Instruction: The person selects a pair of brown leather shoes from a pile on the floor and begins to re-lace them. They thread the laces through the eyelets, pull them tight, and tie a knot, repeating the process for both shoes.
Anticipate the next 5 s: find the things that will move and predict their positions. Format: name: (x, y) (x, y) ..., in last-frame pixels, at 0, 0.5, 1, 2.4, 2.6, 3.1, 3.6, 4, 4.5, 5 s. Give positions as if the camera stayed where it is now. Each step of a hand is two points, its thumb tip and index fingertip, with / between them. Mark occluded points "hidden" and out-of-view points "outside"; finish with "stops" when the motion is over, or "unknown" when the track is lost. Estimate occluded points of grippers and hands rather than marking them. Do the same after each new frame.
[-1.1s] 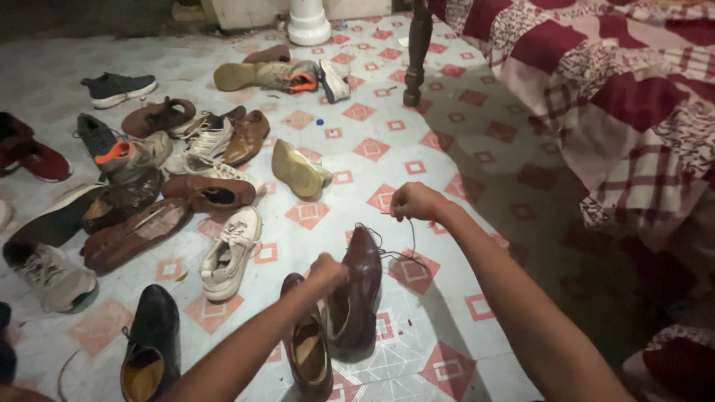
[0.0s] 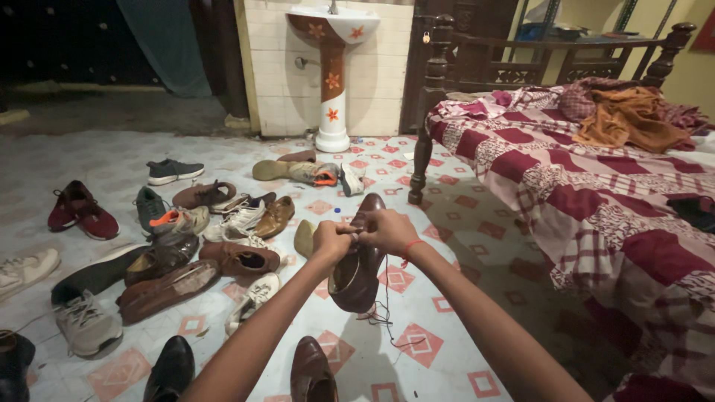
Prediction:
dark brown leather dress shoe: (360, 259) (353, 257) (354, 267) (362, 292) (379, 289) (385, 263) (379, 268) (394, 277) (380, 332) (387, 391)
thin dark shoelace: (387, 293) (371, 294) (364, 311) (354, 253) (355, 245) (330, 221) (316, 218) (312, 232) (315, 290) (369, 308)
left hand: (355, 237)/(357, 230) (351, 234)/(351, 229) (354, 239)/(356, 234) (344, 243)/(344, 245) (331, 233)/(334, 232) (281, 202)/(283, 204) (246, 194)/(244, 185) (184, 206)/(183, 199) (247, 226)/(249, 227) (347, 264)/(350, 261)
right hand: (361, 236)/(365, 225) (366, 234)/(367, 229) (364, 239)/(367, 236) (373, 273)/(378, 271) (379, 261)/(386, 262) (389, 246)/(394, 244) (387, 248)/(388, 244) (398, 254)/(401, 252) (392, 318)/(398, 316) (424, 379)/(423, 383)

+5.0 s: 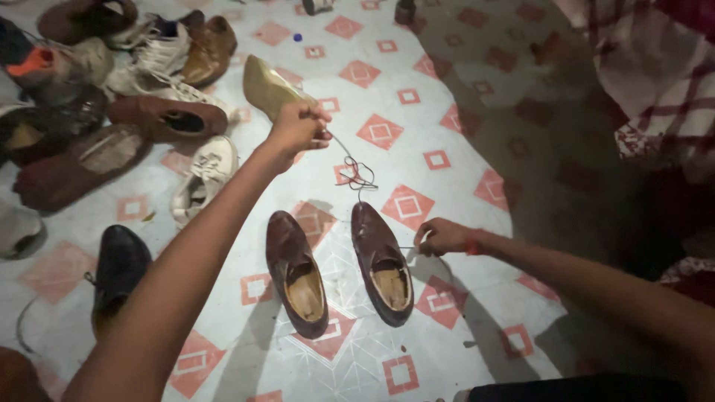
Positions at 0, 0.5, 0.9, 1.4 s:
thin dark shoelace: (355, 179) (372, 179) (389, 195) (408, 200)
left hand: (321, 123)/(325, 119) (356, 132)/(354, 121) (373, 136)/(373, 132) (395, 161)/(386, 158)
right hand: (420, 248)/(419, 251) (431, 192)/(433, 176) (393, 150)/(387, 143) (402, 160)/(396, 156)

